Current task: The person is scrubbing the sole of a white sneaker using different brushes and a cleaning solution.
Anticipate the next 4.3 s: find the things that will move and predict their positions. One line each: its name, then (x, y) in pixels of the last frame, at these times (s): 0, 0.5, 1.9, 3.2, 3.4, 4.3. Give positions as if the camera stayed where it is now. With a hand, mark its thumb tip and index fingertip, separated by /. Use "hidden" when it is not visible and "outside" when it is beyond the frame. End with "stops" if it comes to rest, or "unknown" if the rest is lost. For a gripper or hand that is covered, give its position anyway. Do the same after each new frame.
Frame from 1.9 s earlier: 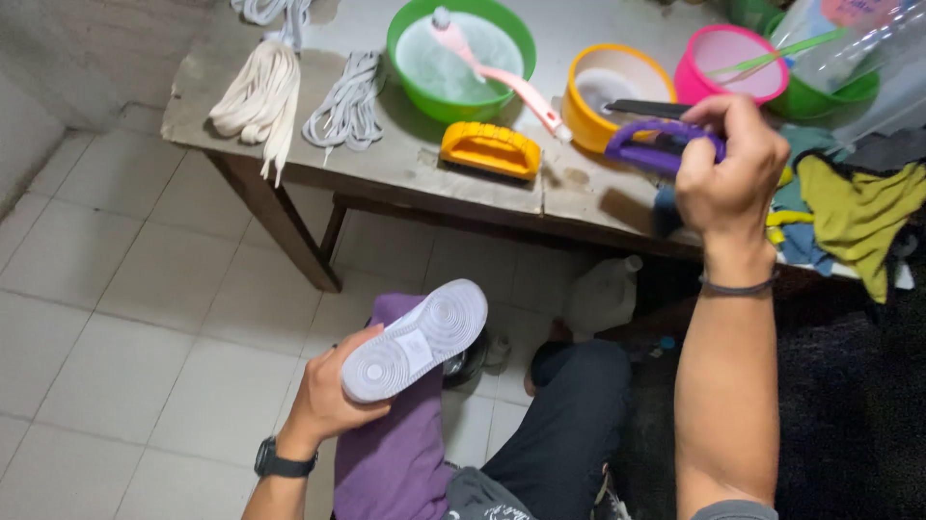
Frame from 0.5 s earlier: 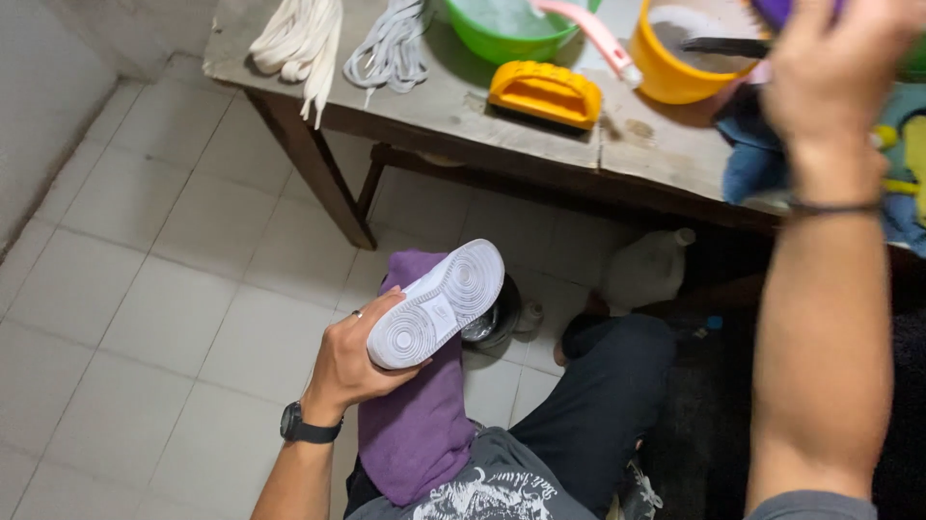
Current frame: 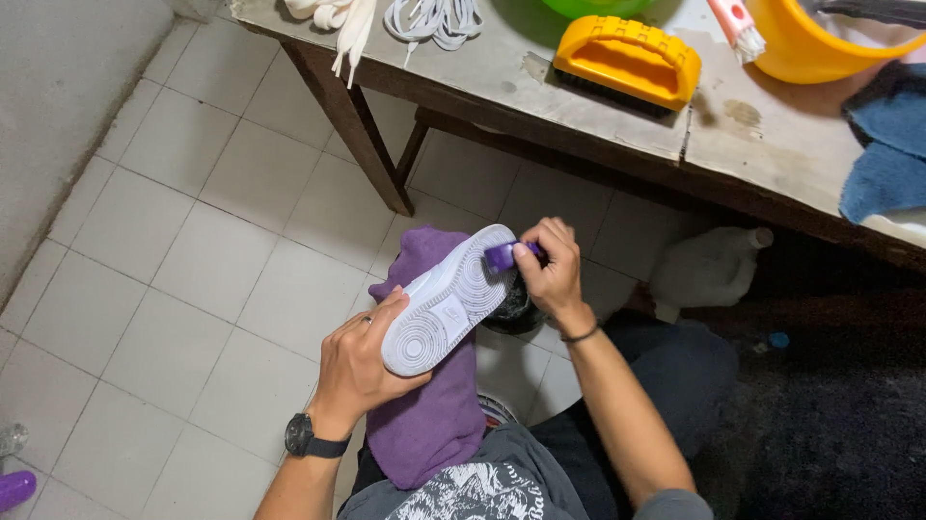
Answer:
white sneaker: (449, 302) (445, 285) (446, 296) (426, 281) stops
purple scrub brush: (509, 257) (456, 303) (487, 239) (475, 295) (485, 275) (473, 273)
left hand: (437, 371)/(405, 304) (453, 355)/(414, 292) (446, 356)/(413, 291) (419, 346)/(385, 288) (422, 344)/(383, 287) (439, 348)/(402, 284)
right hand: (515, 245)/(525, 251) (432, 321)/(472, 309) (460, 231)/(484, 241) (453, 293)/(482, 295) (466, 265)/(488, 278) (462, 262)/(484, 275)

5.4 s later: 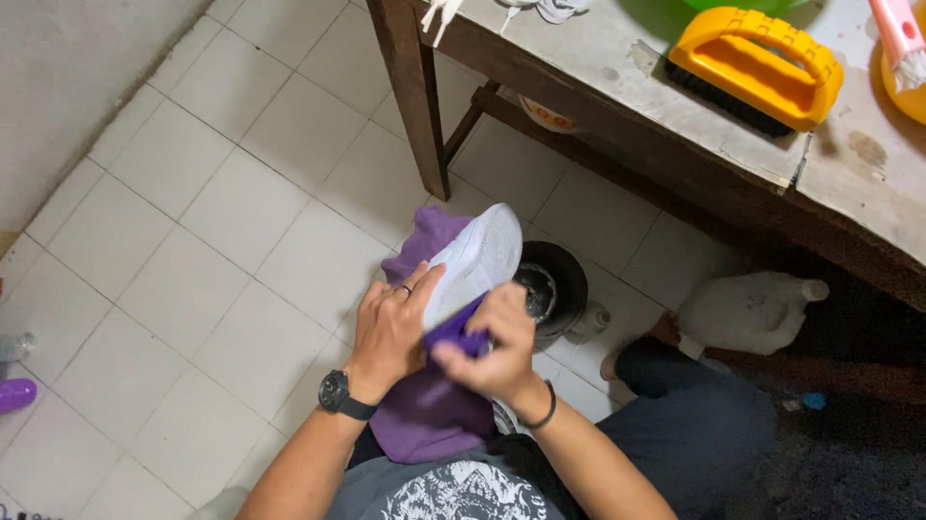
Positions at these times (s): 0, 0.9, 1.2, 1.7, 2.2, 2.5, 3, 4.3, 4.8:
white sneaker: (470, 267) (464, 266) (462, 266) (475, 267) (471, 275) (470, 276) (474, 266) (474, 266) (461, 295)
purple scrub brush: (459, 329) (497, 296) (514, 282) (459, 338) (502, 280) (507, 270) (462, 333) (447, 333) (538, 247)
left hand: (441, 339)/(440, 271) (458, 332)/(429, 260) (452, 331)/(427, 262) (442, 315)/(444, 274) (465, 339)/(449, 271) (464, 343)/(445, 271) (443, 342)/(443, 273) (457, 355)/(438, 275) (440, 363)/(429, 290)
right hand: (429, 349)/(471, 344) (480, 294)/(508, 299) (499, 274)/(523, 284) (437, 369)/(474, 354) (492, 270)/(516, 284) (492, 260)/(519, 276) (434, 358)/(476, 350) (420, 362)/(462, 349) (530, 232)/(550, 253)

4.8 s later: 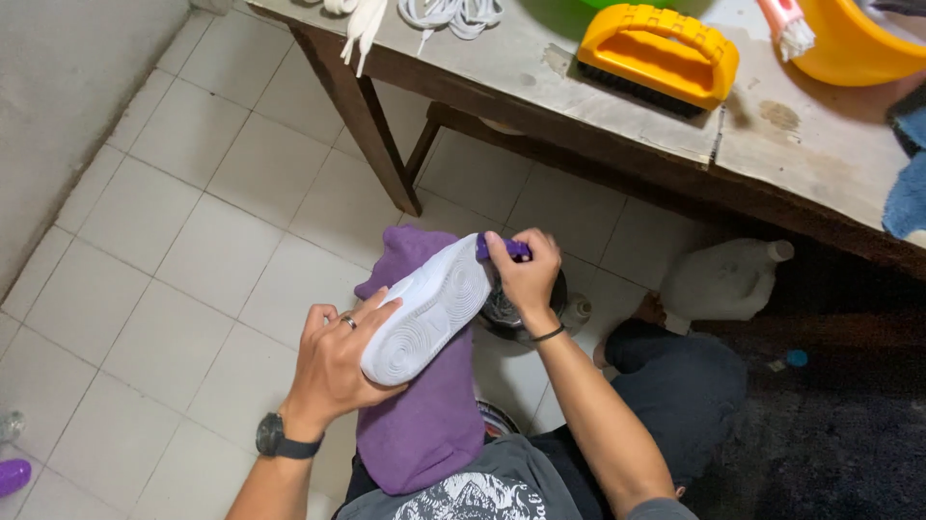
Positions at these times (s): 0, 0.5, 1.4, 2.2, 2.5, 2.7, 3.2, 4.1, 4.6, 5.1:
white sneaker: (430, 308) (432, 315) (505, 292) (504, 278) (495, 289) (453, 303) (433, 315) (444, 309) stops
purple scrub brush: (501, 250) (473, 270) (795, 97) (813, 115) stops
small black detail brush: hidden outside outside outside outside (722, 133) (470, 299) (502, 250) stops
left hand: (418, 379)/(397, 308) (420, 381)/(402, 306) (470, 379)/(452, 283) (469, 365)/(452, 274) (462, 374)/(442, 282) (425, 379)/(407, 293) (422, 386)/(394, 315) (433, 378)/(406, 310) stops
right hand: (490, 237)/(513, 254) (453, 268)/(489, 280) (818, 89)/(832, 61) outside outside (913, 156)/(882, 111) (471, 276)/(485, 289) (509, 236)/(515, 258) (503, 229)/(510, 251) (503, 231)/(512, 251)

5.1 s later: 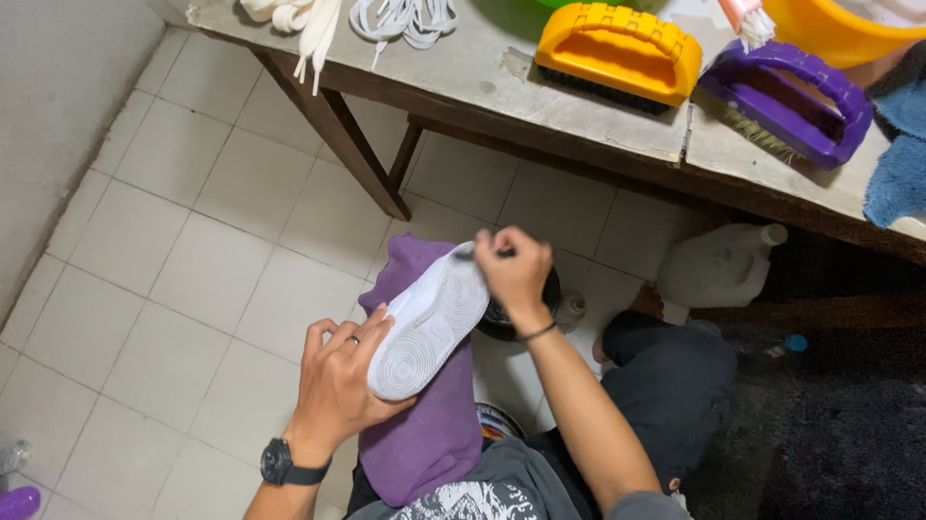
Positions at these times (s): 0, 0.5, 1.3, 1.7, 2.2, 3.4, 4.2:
white sneaker: (428, 319) (422, 320) (398, 308) (389, 309) (392, 306) (406, 307) (420, 315)
small black detail brush: (483, 253) (458, 287) (468, 292) (487, 272) (475, 299) (489, 283) (470, 293)
left hand: (419, 391)/(388, 323) (417, 390)/(388, 320) (389, 378)/(354, 319) (370, 381)/(344, 318) (378, 377)/(348, 315) (402, 377)/(368, 319) (423, 385)/(384, 323)
right hand: (485, 236)/(495, 256) (462, 266)/(477, 278) (464, 270)/(480, 287) (489, 249)/(500, 272) (469, 277)/(482, 297) (487, 259)/(500, 280) (470, 269)/(485, 287)

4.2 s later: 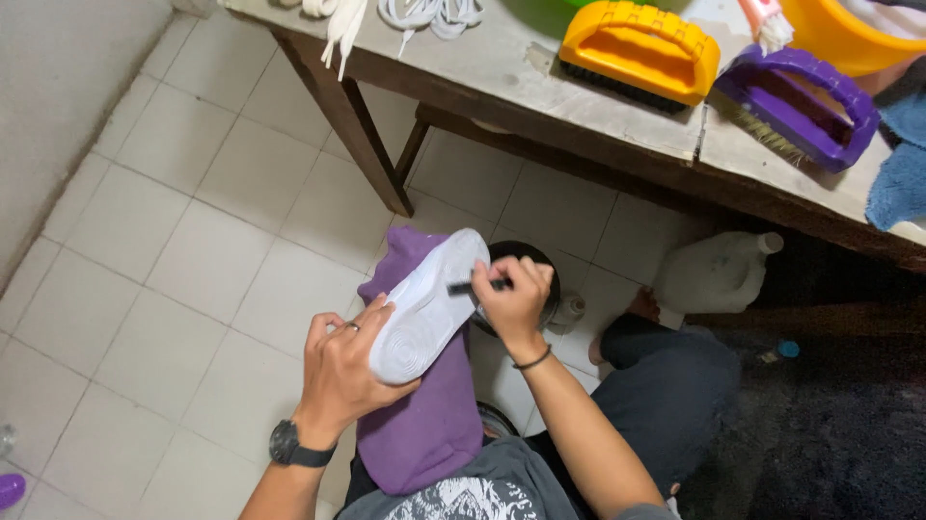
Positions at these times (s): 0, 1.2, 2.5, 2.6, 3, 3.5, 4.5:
small black detail brush: (477, 287) (491, 280) (463, 285) (437, 317) (460, 277) (439, 310) (450, 299)
left hand: (429, 375)/(392, 313) (429, 377)/(395, 316) (437, 357)/(389, 313) (442, 360)/(389, 316) (437, 354)/(391, 309) (431, 357)/(392, 302) (440, 357)/(395, 302)
right hand: (476, 264)/(491, 283) (493, 258)/(505, 277) (462, 261)/(477, 281) (431, 292)/(453, 310) (460, 258)/(480, 274) (437, 287)/(455, 302) (448, 274)/(472, 280)

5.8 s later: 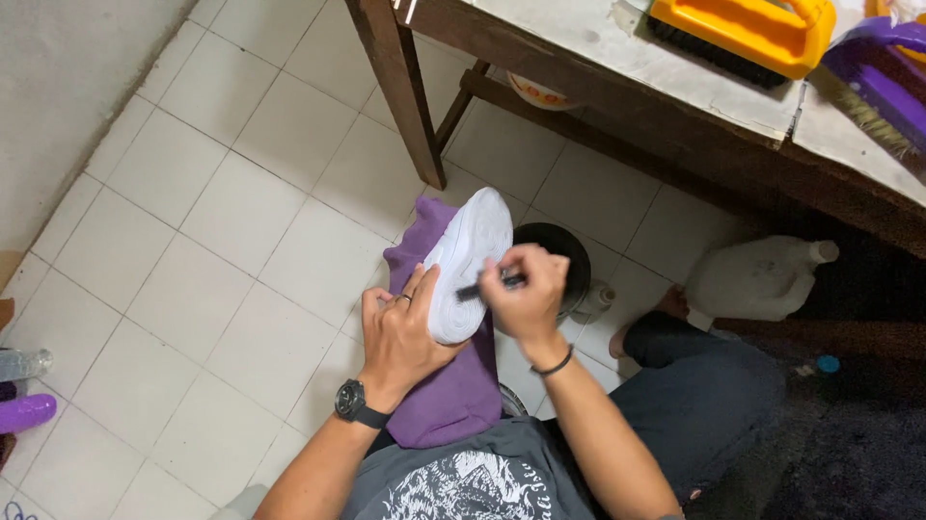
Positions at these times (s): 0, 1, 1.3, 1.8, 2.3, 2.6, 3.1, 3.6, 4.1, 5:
small black detail brush: (488, 287) (476, 285) (485, 272) (480, 309) (483, 300) (481, 305) (472, 316) (491, 286) (497, 280) (478, 289)
left hand: (469, 331)/(436, 270) (478, 330)/(438, 272) (473, 331)/(439, 272) (453, 335)/(430, 269) (452, 324)/(424, 262) (452, 325)/(427, 263) (453, 325)/(428, 262) (462, 326)/(428, 262) (465, 329)/(432, 264) (471, 327)/(440, 265)
right hand: (487, 262)/(502, 271) (475, 257)/(492, 269) (483, 249)/(499, 259) (477, 281)/(495, 294) (486, 275)/(503, 287) (486, 278)/(503, 292) (470, 287)/(490, 298) (493, 260)/(513, 267) (502, 253)/(521, 260) (476, 258)/(504, 262)

